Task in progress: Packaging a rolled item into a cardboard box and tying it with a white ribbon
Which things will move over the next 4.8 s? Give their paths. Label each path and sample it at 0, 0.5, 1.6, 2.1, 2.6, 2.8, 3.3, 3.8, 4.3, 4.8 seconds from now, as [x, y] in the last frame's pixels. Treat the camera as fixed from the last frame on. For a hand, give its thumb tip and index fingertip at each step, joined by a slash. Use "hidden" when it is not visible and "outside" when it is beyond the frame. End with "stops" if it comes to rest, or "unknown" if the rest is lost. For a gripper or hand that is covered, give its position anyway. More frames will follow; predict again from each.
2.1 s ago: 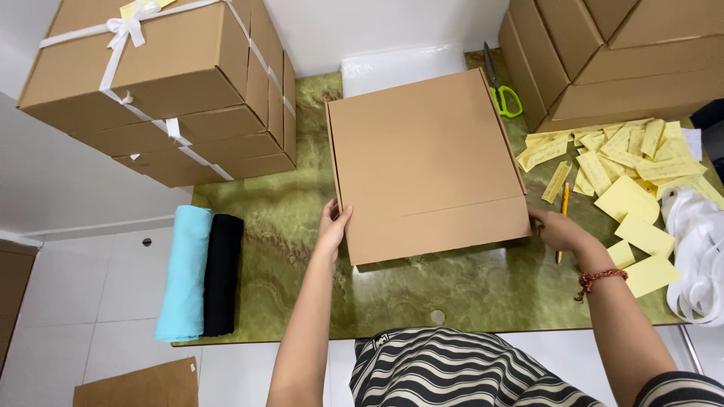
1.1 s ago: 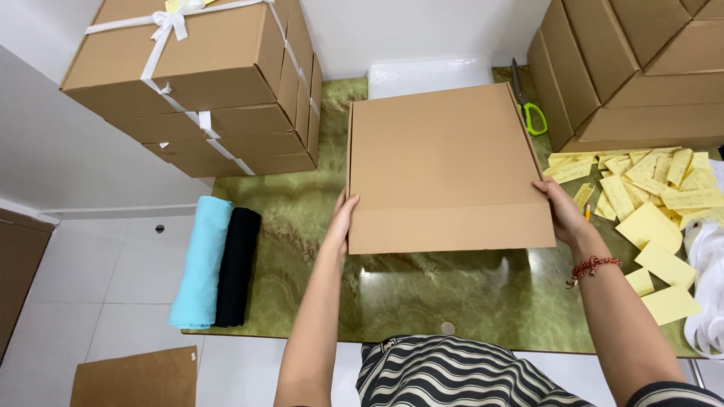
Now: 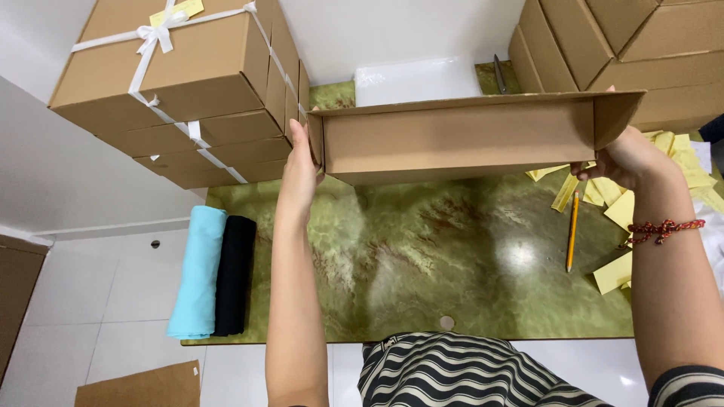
brown cardboard box: [458, 138] [460, 134] [451, 133] [453, 166] [439, 181] [439, 177] [429, 182] [427, 190] stops
long white ribbon: hidden hidden hidden hidden hidden hidden hidden [699, 299] [648, 254] [639, 253]
left hand: [293, 122]/[306, 122] [306, 123]/[307, 120] [312, 115]/[327, 112] [329, 171]/[315, 159] [358, 224]/[348, 219] [393, 221]/[379, 201] [507, 241]/[507, 229] [572, 263]/[578, 253] [631, 285]/[622, 279] [653, 239]/[653, 237]
right hand: [596, 106]/[569, 141] [600, 105]/[606, 117] [630, 104]/[577, 85] [582, 163]/[587, 137] [519, 228]/[541, 218] [521, 230]/[542, 219] [664, 328]/[687, 317] [650, 304]/[711, 319] [573, 294]/[618, 279] [617, 287]/[649, 280]

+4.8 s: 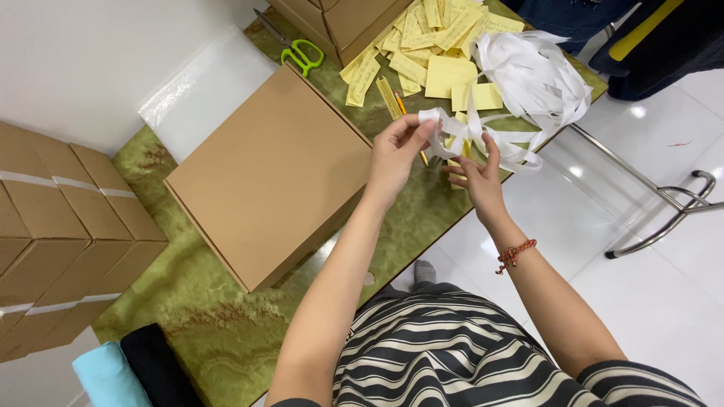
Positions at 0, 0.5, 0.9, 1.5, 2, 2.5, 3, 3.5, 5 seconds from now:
long white ribbon: [450, 129] [392, 108] [432, 89] [585, 180] [446, 325] outside [321, 391] [349, 344] outside
left hand: [434, 122]/[436, 118] [327, 112]/[332, 102] [326, 129]/[335, 142] [431, 208]/[417, 216] [409, 389]/[407, 383] outside/[341, 399] outside/[299, 406] outside outside/[305, 399]
right hand: [463, 161]/[483, 136] [448, 108]/[447, 72] [520, 59]/outside [723, 165]/outside [548, 322]/[544, 285] outside/[313, 386] [340, 372]/[343, 363] [454, 255]/[455, 263] unknown

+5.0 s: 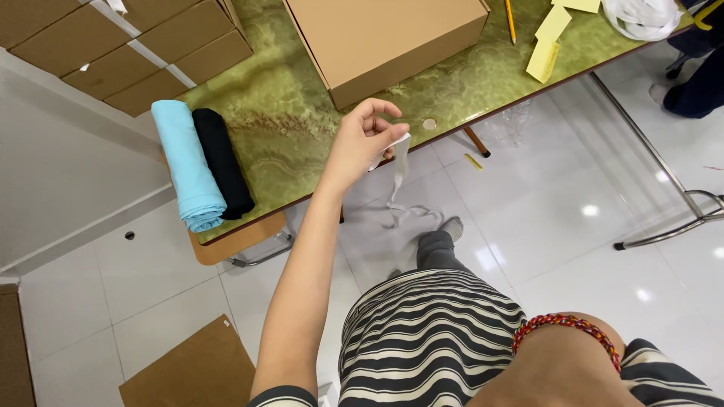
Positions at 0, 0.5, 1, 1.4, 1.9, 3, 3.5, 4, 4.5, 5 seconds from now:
long white ribbon: [399, 161] [407, 152] [399, 156] [386, 158] [402, 129] [440, 96] [444, 83] [436, 97] [427, 113] [441, 66]
left hand: [406, 130]/[401, 112] [408, 129]/[407, 113] [399, 143]/[394, 127] [388, 148]/[383, 140] [361, 141]/[356, 162] [340, 128]/[334, 139] [316, 135]/[312, 146] [373, 128]/[379, 117] [387, 128]/[388, 138] [356, 95]/[353, 106]

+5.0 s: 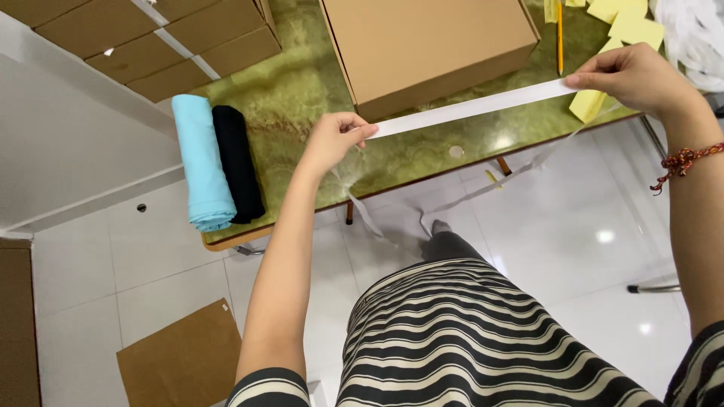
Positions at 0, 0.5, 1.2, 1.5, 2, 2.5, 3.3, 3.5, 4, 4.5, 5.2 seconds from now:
brown cardboard box: [428, 47] [428, 47] [428, 47] [420, 40] [417, 68] [417, 72] [417, 71] [434, 66] outside outside outside
long white ribbon: [469, 109] [457, 39] [427, 26] [419, 16] [418, 52] [416, 52] [415, 51] [417, 23] [534, 23] [527, 20] [511, 26]
left hand: [377, 127]/[373, 137] [369, 80]/[365, 91] [346, 54]/[343, 70] [333, 42]/[334, 57] [328, 79]/[331, 96] [322, 85]/[325, 93] [323, 82]/[330, 92] [317, 75]/[323, 80] [305, 48]/[311, 48] [306, 60]/[306, 60] [317, 75]/[312, 75]
right hand: [564, 81]/[574, 91] outside/[557, 1] outside outside [500, 15]/[515, 22] [501, 6]/[503, 14] [504, 19]/[498, 25] [510, 10]/[503, 16] outside outside outside

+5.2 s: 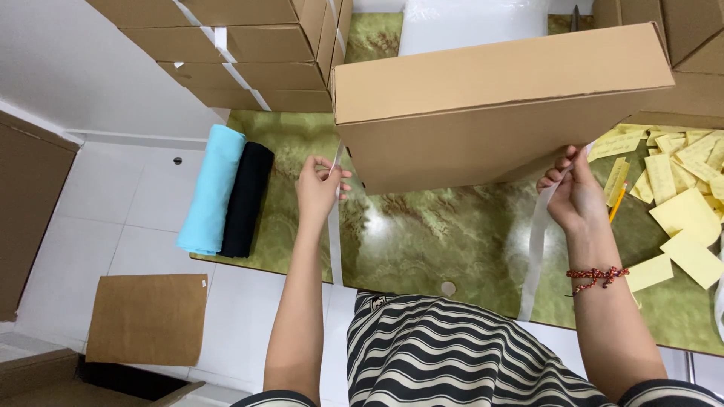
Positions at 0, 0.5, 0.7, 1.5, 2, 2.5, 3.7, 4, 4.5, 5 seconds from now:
brown cardboard box: [489, 107] [479, 116] [479, 116] [475, 113] [478, 114] [477, 120] [478, 133] [486, 137] stops
long white ribbon: [541, 215] [504, 223] [488, 224] [474, 203] [450, 196] [448, 198] [451, 201] [453, 200] [451, 201] [446, 201]
left hand: [337, 168]/[332, 168] [342, 181]/[354, 177] [341, 192]/[352, 181] [406, 179]/[402, 183] [413, 179]/[415, 176] [447, 195]/[441, 191] [459, 198]/[454, 187] [460, 195]/[453, 196] [457, 200]/[455, 202] [432, 215]/[443, 197]
right hand: [585, 145]/[570, 151] [526, 190]/[518, 184] [507, 196]/[501, 190] [478, 189]/[478, 191] [451, 194]/[448, 191] [451, 181]/[454, 180] [448, 180]/[453, 181] [452, 182]/[455, 186] [440, 212]/[443, 199] [461, 208]/[459, 205]

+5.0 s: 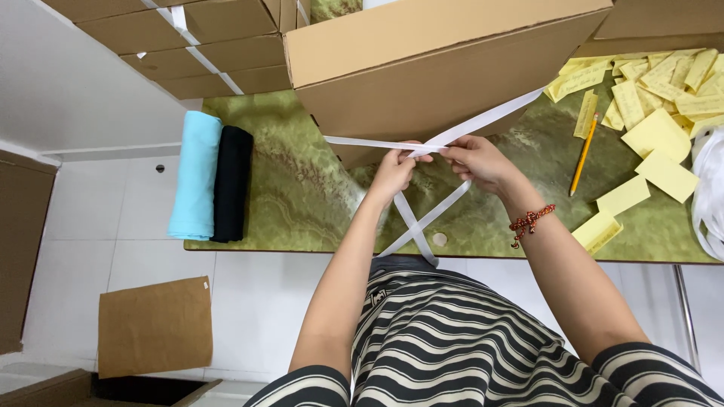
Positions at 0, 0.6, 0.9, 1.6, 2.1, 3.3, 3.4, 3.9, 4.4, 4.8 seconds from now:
brown cardboard box: [439, 70] [439, 70] [439, 70] [439, 70] [439, 70] [439, 70] [439, 70] [439, 70] [439, 70] [451, 43]
long white ribbon: [425, 148] [431, 159] [435, 144] [448, 136] [441, 140] [446, 133] [444, 131] [440, 126] [438, 114] [437, 113]
left hand: [413, 163]/[422, 146] [414, 186]/[431, 174] [423, 148]/[460, 127] unknown
right hand: [440, 152]/[438, 150] [437, 151]/[439, 154] [438, 153]/[441, 158] [457, 140]/[465, 151] [444, 145]/[442, 151] [441, 139]/[442, 150] [442, 137]/[439, 150] [439, 139]/[431, 144] [437, 128]/[430, 134] [435, 130]/[428, 135]

